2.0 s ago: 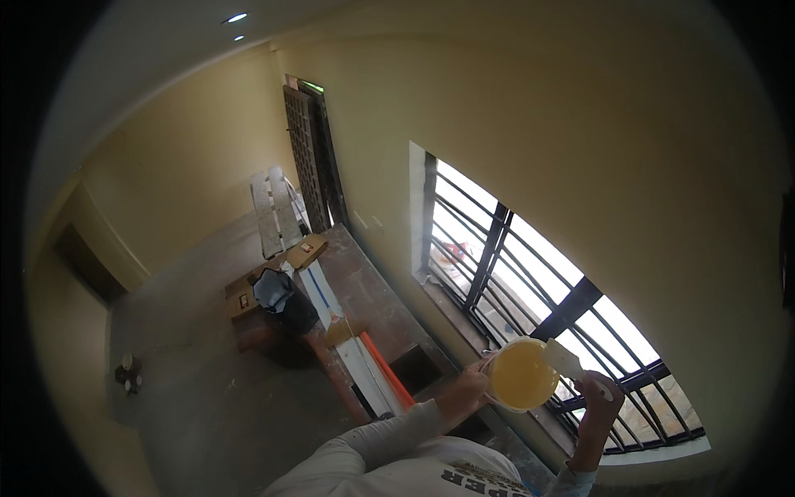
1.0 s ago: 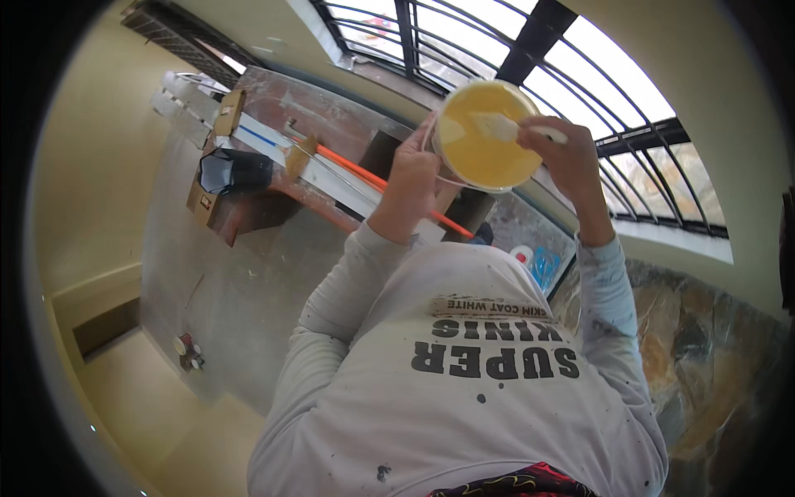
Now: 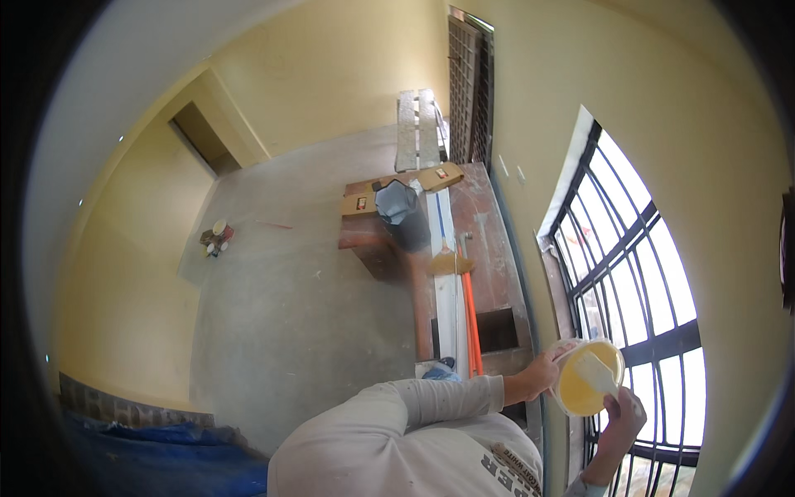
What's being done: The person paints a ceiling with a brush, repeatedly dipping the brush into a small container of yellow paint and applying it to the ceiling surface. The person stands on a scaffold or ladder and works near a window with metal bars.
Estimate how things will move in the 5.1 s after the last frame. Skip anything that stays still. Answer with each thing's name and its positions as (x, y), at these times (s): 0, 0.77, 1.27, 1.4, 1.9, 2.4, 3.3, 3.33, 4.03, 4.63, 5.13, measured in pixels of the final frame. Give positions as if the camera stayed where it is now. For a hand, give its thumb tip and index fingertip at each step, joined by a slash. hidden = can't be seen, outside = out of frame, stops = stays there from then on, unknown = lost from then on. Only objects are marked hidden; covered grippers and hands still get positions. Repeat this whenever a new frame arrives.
white-handled paintbrush: (602, 379) (613, 423) (618, 452) (650, 450) hidden hidden hidden hidden hidden hidden hidden
left hand: (560, 367)/(574, 347) (560, 363)/(573, 345) (562, 374)/(584, 355) (550, 363)/(577, 344) (566, 373)/(596, 356) (563, 371)/(591, 358) (554, 374)/(588, 356) (556, 374)/(589, 356) (556, 370)/(586, 347) stops
right hand: (624, 391)/(622, 387) (620, 438)/(625, 433) (624, 472)/(625, 466) (644, 483)/(647, 473) unknown

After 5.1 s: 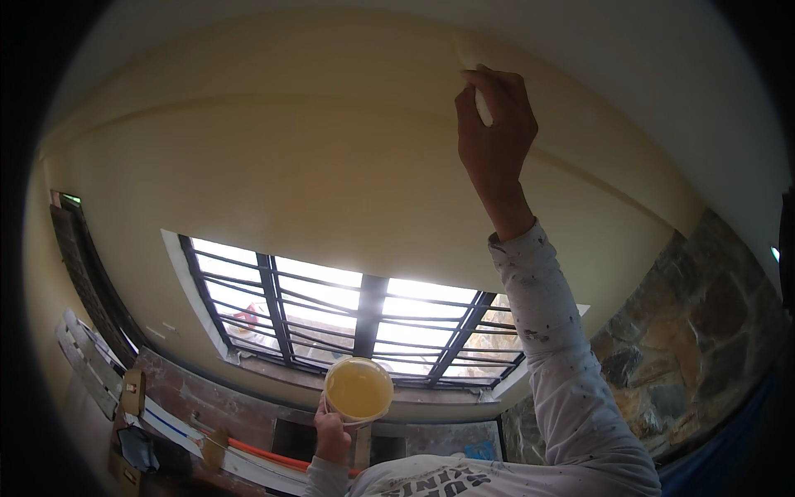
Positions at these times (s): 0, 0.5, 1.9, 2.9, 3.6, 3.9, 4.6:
small white bucket of yellow paint: (358, 390) (358, 391) (363, 389) (366, 393) (371, 388) stops
white-handled paintbrush: (473, 72) (467, 69) (585, 116) (549, 100) (587, 117) (624, 144) (580, 131)
left hand: (343, 416)/(335, 384) (344, 416)/(332, 386) (349, 415)/(340, 382) (349, 417)/(340, 387) (354, 417)/(346, 381) (356, 415)/(349, 379) (357, 409)/(352, 379)
right hand: (473, 90)/(473, 79) (461, 80)/(458, 72) (585, 130)/(585, 122) (544, 113)/(545, 104) (585, 131)/(586, 122) (624, 158)/(624, 150) (585, 151)/(586, 139)

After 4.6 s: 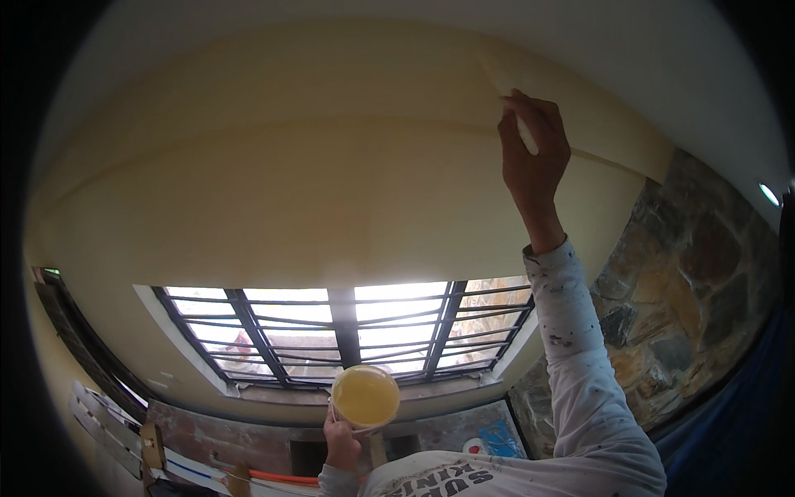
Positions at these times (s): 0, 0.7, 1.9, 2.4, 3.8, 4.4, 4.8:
small white bucket of yellow paint: (365, 398) (369, 401) (371, 398) (370, 393) (360, 396) (370, 428) (407, 411)
white-handled paintbrush: (506, 94) (502, 82) (584, 110) (514, 99) (607, 149) (493, 377) (476, 399)
left hand: (351, 421)/(339, 393) (354, 424)/(343, 395) (356, 424)/(347, 392) (353, 415)/(349, 389) (343, 414)/(347, 395) (356, 419)/(363, 409) (410, 410)/(412, 405)
right hand: (516, 115)/(513, 101) (504, 101)/(499, 92) (587, 123)/(585, 113) (521, 111)/(528, 101) (620, 161)/(615, 154) (518, 394)/(509, 385) (501, 412)/(488, 403)

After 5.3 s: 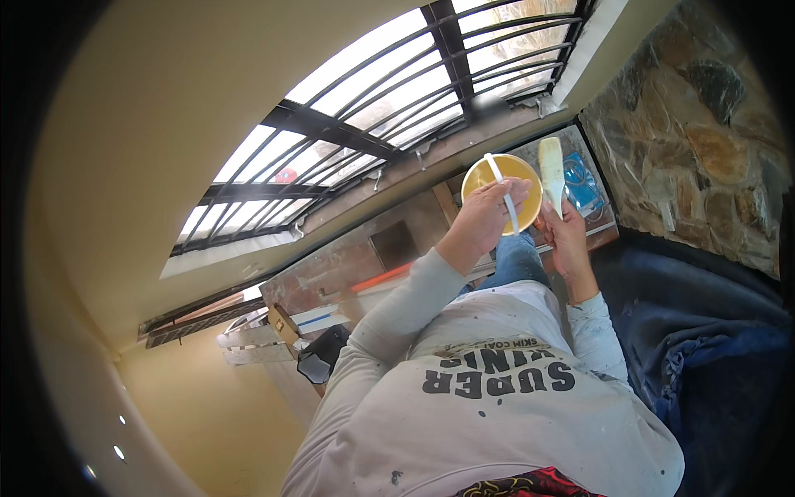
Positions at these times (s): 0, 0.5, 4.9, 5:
small white bucket of yellow paint: (501, 194) (536, 188) (610, 273) (614, 261)
white-handled paintbrush: (553, 178) (578, 171) (679, 259) (679, 242)
left hand: (507, 183)/(519, 182) (507, 168)/(511, 171) (400, 33)/(392, 28) (408, 38)/(392, 31)
right hand: (545, 207)/(540, 197) (557, 194)/(559, 196) (656, 275)/(658, 271) (657, 261)/(659, 257)

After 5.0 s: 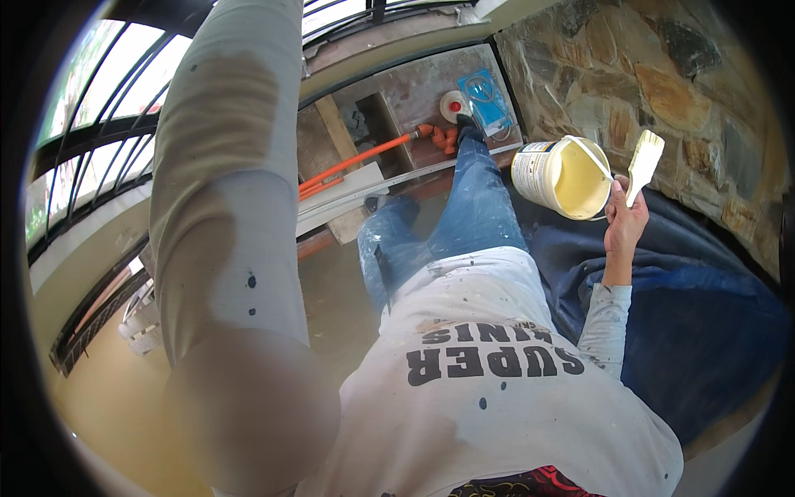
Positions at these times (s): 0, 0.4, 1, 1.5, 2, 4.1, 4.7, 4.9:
small white bucket of yellow paint: (563, 176) (560, 124) (562, 95) (522, 92) (519, 95) (451, 105) (451, 74) (481, 71)
white-handled paintbrush: (642, 168) (620, 107) (580, 70) (547, 53) (539, 45) (535, 55) (594, 39) (598, 39)
left hand: outside outside outside outside outside (434, 99)/(434, 86) (412, 92)/(403, 65) (458, 92)/(425, 58)
right hand: (616, 182)/(616, 178) (602, 127)/(601, 123) (579, 94)/(574, 94) (544, 88)/(544, 77) (533, 78)/(532, 66) (551, 83)/(545, 75) (625, 47)/(618, 38) (625, 52)/(621, 44)

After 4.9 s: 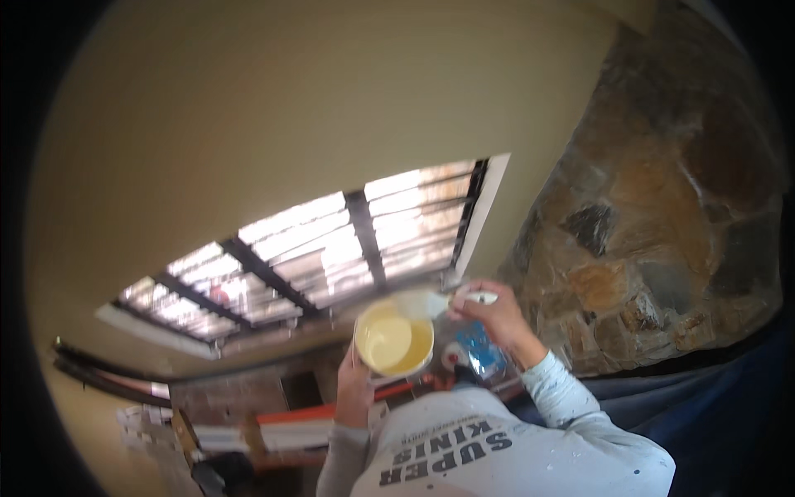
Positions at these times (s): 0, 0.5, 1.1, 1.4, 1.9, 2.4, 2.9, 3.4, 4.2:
small white bucket of yellow paint: (394, 337) (401, 324) (394, 322) (391, 320) (372, 324) (381, 319) (376, 330) (379, 334) (367, 336)
white-handled paintbrush: (436, 303) (401, 318) (387, 317) (404, 315) (474, 263) outside outside outside outside
left hand: (371, 351)/(367, 330) (384, 361)/(367, 319) (384, 358)/(363, 320) (381, 354)/(359, 319) (356, 345)/(344, 319) (358, 338)/(355, 316) (350, 340)/(352, 322) (357, 348)/(358, 325) (351, 361)/(340, 337)
right hand: (459, 302)/(458, 297) (406, 321)/(404, 313) (394, 310)/(393, 309) (431, 301)/(424, 300) (506, 255)/(501, 251) (645, 7)/outside outside outside outside

